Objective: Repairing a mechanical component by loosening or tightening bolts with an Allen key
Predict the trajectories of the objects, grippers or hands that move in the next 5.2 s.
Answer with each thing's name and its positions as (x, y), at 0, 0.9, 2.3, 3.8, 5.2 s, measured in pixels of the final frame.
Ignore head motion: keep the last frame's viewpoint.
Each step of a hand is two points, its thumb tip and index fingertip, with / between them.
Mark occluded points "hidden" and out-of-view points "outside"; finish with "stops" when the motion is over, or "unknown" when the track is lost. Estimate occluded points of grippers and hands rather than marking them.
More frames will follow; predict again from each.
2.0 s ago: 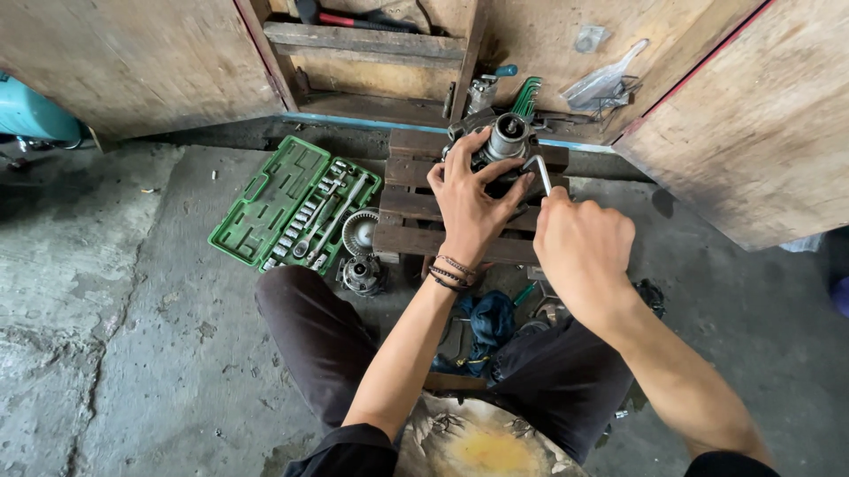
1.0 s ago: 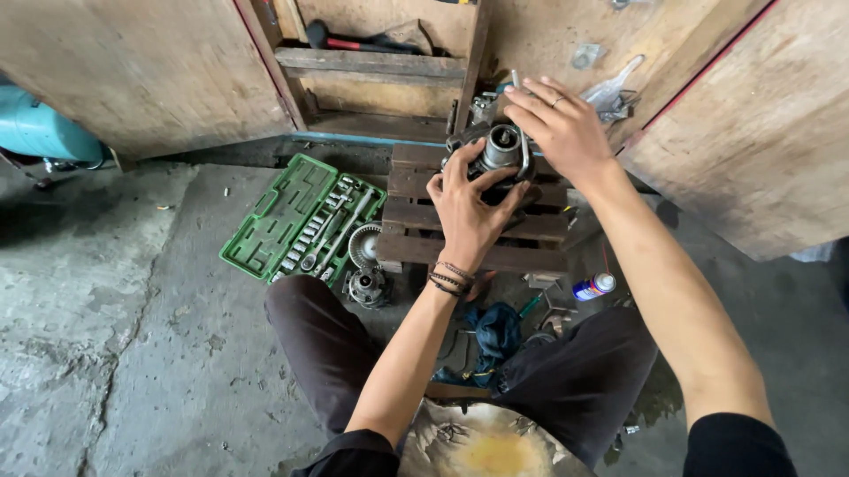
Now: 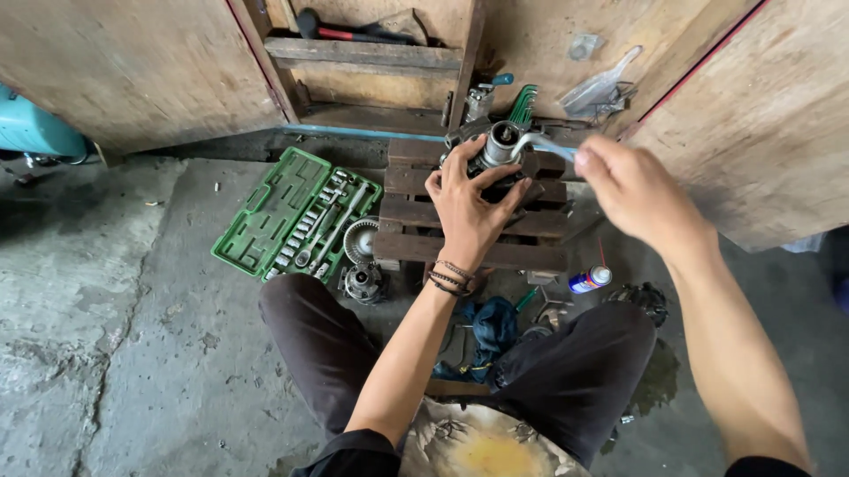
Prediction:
silver L-shaped Allen key: (557, 150) (549, 178) (542, 142) (565, 164) (557, 169)
right hand: (580, 152)/(590, 181) (562, 194)/(564, 203) (581, 140)/(555, 120) (580, 181)/(572, 193) (591, 181)/(581, 186)

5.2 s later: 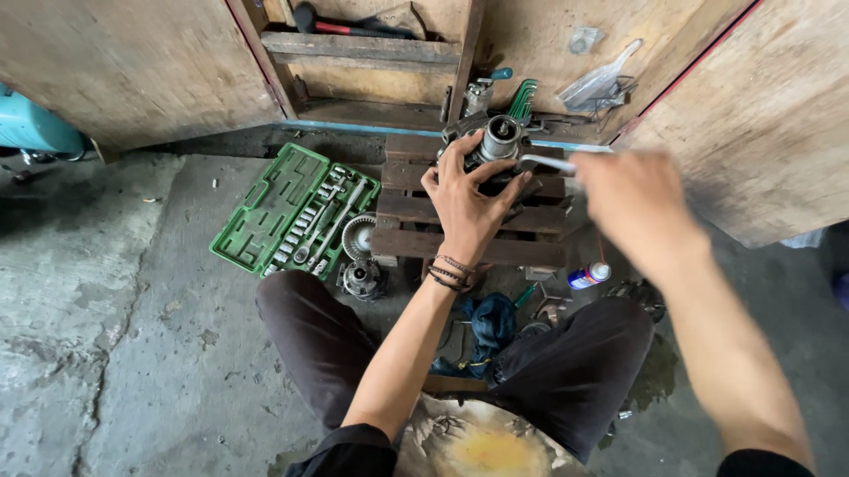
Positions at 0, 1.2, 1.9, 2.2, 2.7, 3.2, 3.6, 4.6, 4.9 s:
silver L-shaped Allen key: (557, 164) (525, 120) (557, 152) (551, 167) (547, 169) (545, 173) (535, 126) (520, 108) (519, 106)
right hand: (591, 177)/(581, 181) (530, 99)/(516, 75) (574, 169)/(582, 184) (564, 186)/(566, 197) (559, 185)/(559, 200) (558, 191)/(554, 202) (555, 101)/(531, 95) (519, 97)/(510, 92) (519, 96)/(505, 87)

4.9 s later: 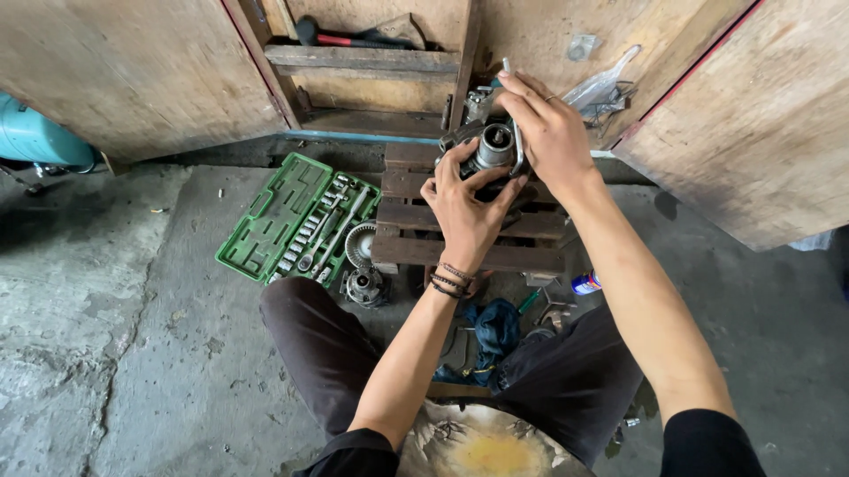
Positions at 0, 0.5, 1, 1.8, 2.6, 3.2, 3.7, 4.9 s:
silver L-shaped Allen key: (515, 117) (517, 120) (523, 130) (537, 139) (542, 105) (560, 90) (586, 71) (758, 104)
long dark metal bolt: hidden hidden hidden hidden (521, 151) (527, 146) (535, 137) (626, 149)
right hand: (514, 107)/(500, 98) (517, 103)/(506, 94) (533, 106)/(524, 86) (509, 178)/(519, 164) (526, 123)/(532, 122) (543, 107)/(549, 107) (560, 90)/(566, 94) (708, 105)/(692, 110)

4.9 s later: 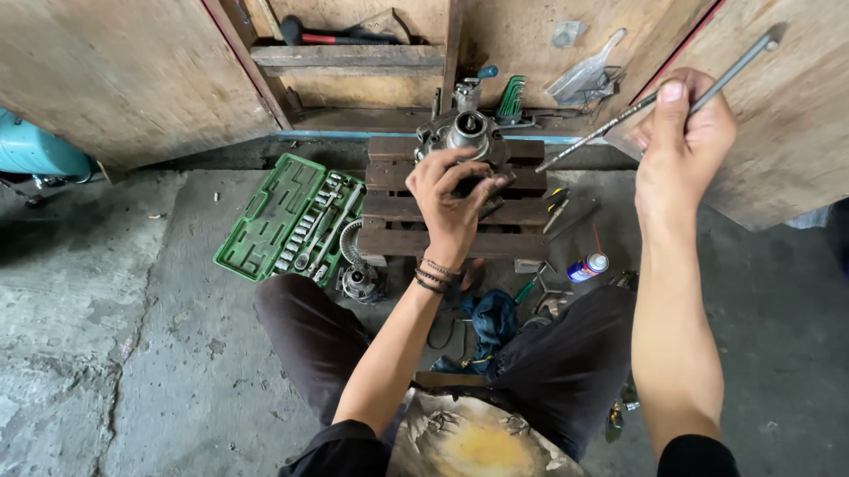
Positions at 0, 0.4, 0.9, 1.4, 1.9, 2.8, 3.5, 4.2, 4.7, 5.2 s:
silver L-shaped Allen key: (723, 80) (743, 102) (735, 140) (705, 150) (648, 171) (570, 224) (561, 219) (556, 227) (557, 239) (552, 239)
long dark metal bolt: (600, 131) (607, 157) (595, 162) (581, 169) (545, 177) (500, 221) (493, 212) (498, 217) (529, 198) (522, 204)
left hand: (507, 183)/(488, 169) (520, 195)/(507, 175) (528, 198)/(512, 179) (519, 196)/(504, 178) (524, 195)/(497, 168) (538, 232)/(518, 218) (522, 228)/(515, 220) (525, 234)/(517, 243) (540, 250)/(530, 241) (529, 257)/(528, 266)
right hand: (675, 83)/(662, 89) (691, 115)/(686, 107) (682, 139)/(680, 130) (665, 149)/(654, 138) (625, 173)/(608, 166) (548, 231)/(541, 223) (541, 228)/(535, 217) (530, 237)/(525, 229) (532, 255)/(532, 253) (533, 262)/(531, 266)

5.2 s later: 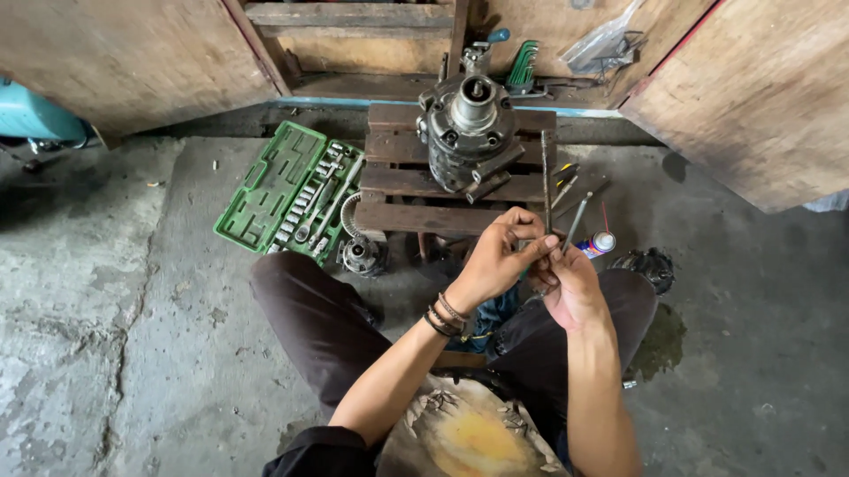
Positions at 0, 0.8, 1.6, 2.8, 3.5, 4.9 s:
silver L-shaped Allen key: (574, 224) (585, 237) (666, 256) (681, 209) (703, 170) (705, 181)
long dark metal bolt: (545, 186) (561, 193) (634, 217) (640, 170) (661, 127) (672, 140)
dark blue cloth rag: (495, 313) (495, 313) (470, 369) (611, 251) (680, 160) (663, 177)
left hand: (551, 244)/(550, 253) (490, 329)/(488, 323) (457, 351)/(452, 336) (558, 235)/(565, 222) (629, 170)/(641, 156) (626, 158)/(638, 168)
right hand: (553, 247)/(550, 252) (551, 246)/(549, 248) (636, 275)/(628, 273) (649, 223)/(638, 229) (670, 182)/(654, 189) (684, 195)/(661, 211)

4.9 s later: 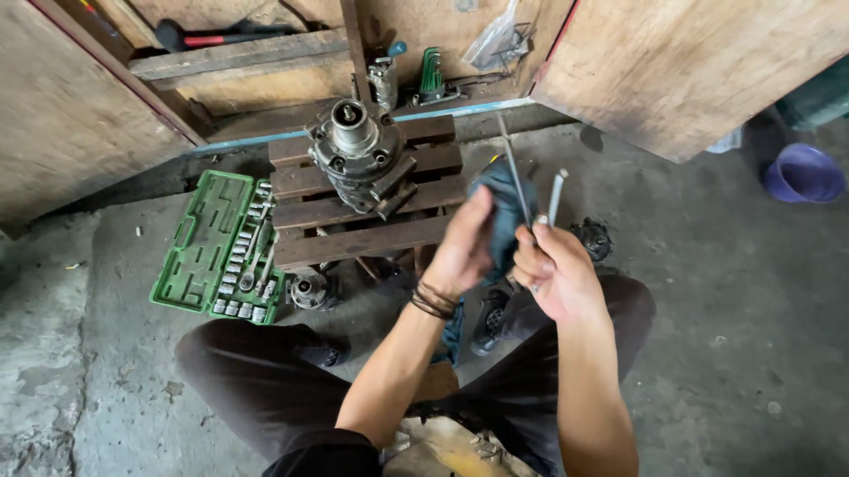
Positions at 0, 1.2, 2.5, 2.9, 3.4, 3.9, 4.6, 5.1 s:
silver L-shaped Allen key: (553, 205) (535, 200) (555, 175) (481, 147) (486, 160) (468, 165) (494, 133) (466, 143)
long dark metal bolt: (515, 170) (500, 170) (508, 157) (452, 139) (452, 149) (439, 149) (452, 140) (433, 135)
dark blue cloth rag: (501, 219) (500, 221) (495, 247) (455, 292) (444, 311) stops
left hand: (484, 189)/(502, 193) (481, 186)/(503, 183) (524, 233)/(511, 228) (473, 293)/(464, 285) (435, 315)/(427, 311) (427, 315)/(426, 312) (407, 309)/(405, 307) (408, 317)/(406, 318)
right hand: (537, 223)/(522, 240) (520, 211)/(516, 213) (539, 190)/(527, 210) (472, 162)/(476, 182) (473, 176)/(478, 183) (451, 185)/(465, 184) (486, 148)/(486, 151) (457, 163)/(468, 168)

